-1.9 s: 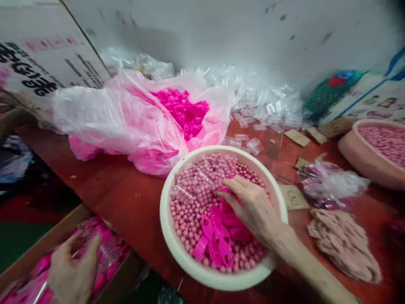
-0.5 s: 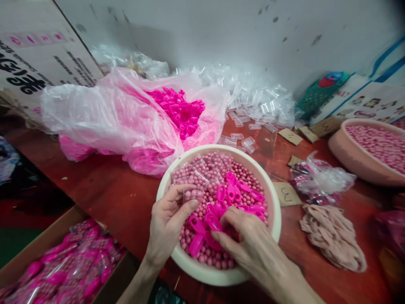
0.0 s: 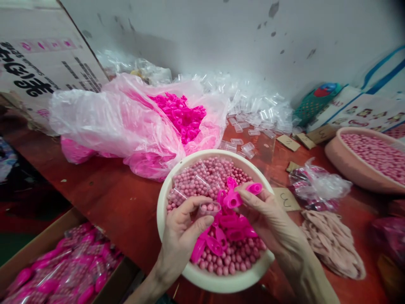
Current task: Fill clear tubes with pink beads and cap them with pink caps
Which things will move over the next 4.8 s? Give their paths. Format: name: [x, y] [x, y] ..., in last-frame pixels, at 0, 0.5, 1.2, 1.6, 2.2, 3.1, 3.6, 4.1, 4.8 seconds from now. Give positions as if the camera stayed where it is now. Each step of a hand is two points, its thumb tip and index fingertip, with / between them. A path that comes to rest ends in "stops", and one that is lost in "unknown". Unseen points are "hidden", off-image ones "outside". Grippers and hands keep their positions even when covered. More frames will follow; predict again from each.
clear tube of pink beads: [209, 209] [203, 213] [203, 213] [203, 212] [206, 212] [208, 212] [208, 218] [207, 210] [194, 219]
pink flip-top cap: [242, 194] [223, 205] [219, 208] [213, 206] [217, 204] [221, 203] [215, 210] [215, 201] [200, 207]
left hand: [213, 216]/[213, 203] [214, 216]/[215, 202] [214, 216]/[216, 201] [213, 213]/[217, 198] [219, 216]/[218, 198] [219, 216]/[221, 202] [221, 220]/[225, 217] [214, 210]/[211, 183] [201, 215]/[199, 198]
right hand: [240, 191]/[240, 191] [220, 202]/[228, 196] [219, 203]/[227, 218] [214, 221]/[209, 201] [204, 228]/[215, 194] [228, 207]/[228, 195] [199, 236]/[220, 223] [206, 222]/[214, 194] [187, 233]/[202, 214]

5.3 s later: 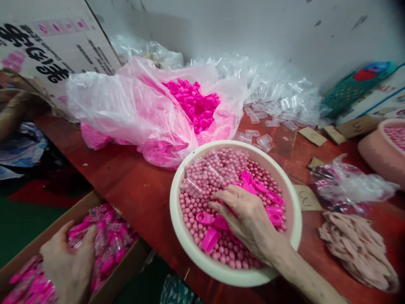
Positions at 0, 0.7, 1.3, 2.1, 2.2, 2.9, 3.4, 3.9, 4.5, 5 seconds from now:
clear tube of pink beads: hidden [203, 194] [213, 200] [213, 205] [214, 205] [209, 201] [210, 204] [209, 199] [209, 208] [120, 212]
pink flip-top cap: hidden [226, 196] [224, 191] [226, 202] [227, 204] [219, 195] [214, 193] [222, 192] [211, 194] [114, 196]
left hand: [105, 222]/[102, 218] [202, 199]/[208, 198] [223, 209]/[225, 198] [226, 213]/[229, 199] [227, 212]/[228, 199] [217, 205]/[220, 190] [216, 204]/[221, 193] [215, 198]/[218, 187] [210, 202]/[216, 185] [127, 205]/[113, 192]
right hand: [215, 202]/[214, 206] [232, 200]/[231, 203] [241, 202]/[224, 186] [237, 202]/[247, 218] [239, 207]/[242, 218] [235, 211]/[224, 191] [197, 227]/[222, 209] [225, 200]/[229, 178] [188, 227]/[218, 206] [237, 177]/[240, 165]

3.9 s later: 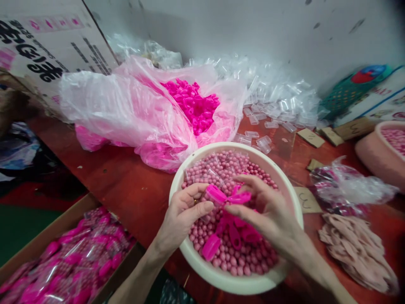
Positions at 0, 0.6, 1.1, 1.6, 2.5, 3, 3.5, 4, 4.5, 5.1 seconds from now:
clear tube of pink beads: [209, 203] [209, 213] [116, 218] hidden hidden hidden hidden hidden hidden hidden
pink flip-top cap: [223, 197] [211, 199] [109, 202] hidden hidden hidden hidden hidden hidden hidden
clear tube of pink beads: hidden hidden hidden [226, 186] [209, 197] [221, 203] [217, 208] [214, 208] stops
pink flip-top cap: hidden hidden hidden hidden [239, 201] [240, 195] [228, 206] [227, 204] [223, 201] [221, 203]
left hand: [215, 203]/[218, 191] [211, 207]/[216, 190] [123, 211]/[108, 197] [161, 208]/[157, 194] [213, 199]/[212, 192] [222, 209]/[229, 201] [224, 208]/[234, 202] [224, 211]/[229, 207] [222, 213]/[226, 210] [220, 212]/[224, 208]
right hand: [226, 205]/[229, 182] [187, 234]/[218, 210] [238, 180]/[240, 168] [235, 193]/[233, 196] [235, 212]/[242, 214] [247, 192]/[252, 196] [235, 195]/[242, 208] [235, 196]/[234, 205] [234, 212]/[223, 191] [252, 226]/[221, 197]

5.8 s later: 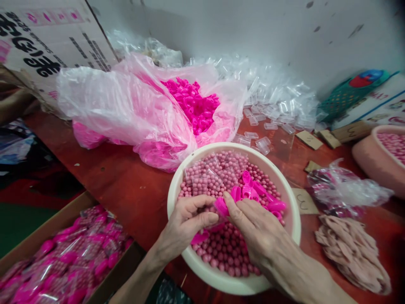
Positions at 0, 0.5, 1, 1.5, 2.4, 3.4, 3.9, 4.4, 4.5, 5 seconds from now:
clear tube of pink beads: [211, 210] [212, 211] [211, 212] [210, 215] [209, 215] [209, 211] [207, 218] [113, 230] [101, 231] hidden
pink flip-top cap: [221, 207] [224, 207] [220, 203] [219, 199] [215, 198] [215, 197] [212, 202] [107, 217] [93, 219] hidden
left hand: [220, 216]/[223, 215] [222, 217]/[223, 218] [219, 212]/[222, 209] [214, 206]/[217, 204] [213, 203]/[218, 186] [213, 206]/[216, 180] [214, 207]/[217, 192] unknown
right hand: [249, 228]/[223, 200] [243, 221]/[224, 197] [230, 213]/[214, 195] [231, 220]/[225, 191] [204, 231]/[215, 196] [202, 227]/[215, 205] [192, 239]/[216, 214] [230, 183]/[229, 184] [223, 183]/[222, 184] [207, 190]/[206, 199]

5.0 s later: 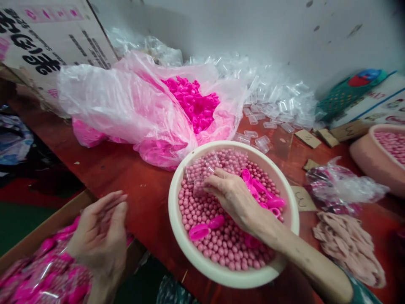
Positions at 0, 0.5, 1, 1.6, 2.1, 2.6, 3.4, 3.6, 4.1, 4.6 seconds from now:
clear tube of pink beads: [201, 187] [197, 192] [198, 193] [215, 207] [213, 207] [210, 208] [208, 208] [208, 209] [211, 208] [208, 213]
pink flip-top cap: [206, 228] [206, 228] [223, 209] [228, 199] [225, 203] [217, 204] [210, 199] [212, 199] [221, 198] [210, 201]
left hand: [128, 204]/[116, 192] [203, 195]/[202, 186] [204, 196]/[203, 186] [226, 216]/[228, 200] [226, 213]/[228, 204] [223, 213]/[222, 211] [220, 208]/[224, 205] [219, 207]/[226, 201] [219, 207]/[225, 199] [213, 207]/[213, 183]
right hand: [207, 187]/[207, 195] [209, 225]/[208, 216] [228, 217]/[221, 205] [233, 207]/[223, 194] [244, 214]/[228, 203] [233, 218]/[221, 205] [208, 221]/[213, 194] [208, 222]/[213, 196] [235, 201]/[240, 186] [210, 222]/[207, 195]

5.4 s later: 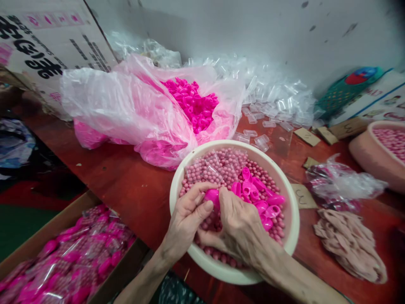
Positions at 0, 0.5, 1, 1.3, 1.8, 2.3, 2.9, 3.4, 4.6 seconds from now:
clear tube of pink beads: [209, 215] [131, 210] hidden hidden hidden hidden hidden hidden hidden
pink flip-top cap: [213, 198] [115, 195] hidden hidden hidden hidden hidden hidden hidden
clear tube of pink beads: hidden hidden [211, 175] [211, 178] [215, 189] [222, 213] [220, 209] [213, 195] [214, 201]
pink flip-top cap: hidden hidden hidden [234, 214] [234, 214] [234, 214] [234, 214] hidden [240, 184]
left hand: [213, 202]/[215, 184] [131, 198]/[111, 189] [147, 203]/[135, 188] [194, 193]/[190, 177] [216, 193]/[217, 184] [224, 214]/[230, 204] [221, 208]/[225, 200] [213, 196]/[215, 185] [217, 203]/[220, 191]
right hand: [197, 222]/[216, 212] [238, 189]/[242, 169] [218, 185]/[214, 184] [214, 183]/[222, 185] [229, 197]/[225, 183] [226, 204]/[217, 202] [228, 191]/[222, 189] unknown

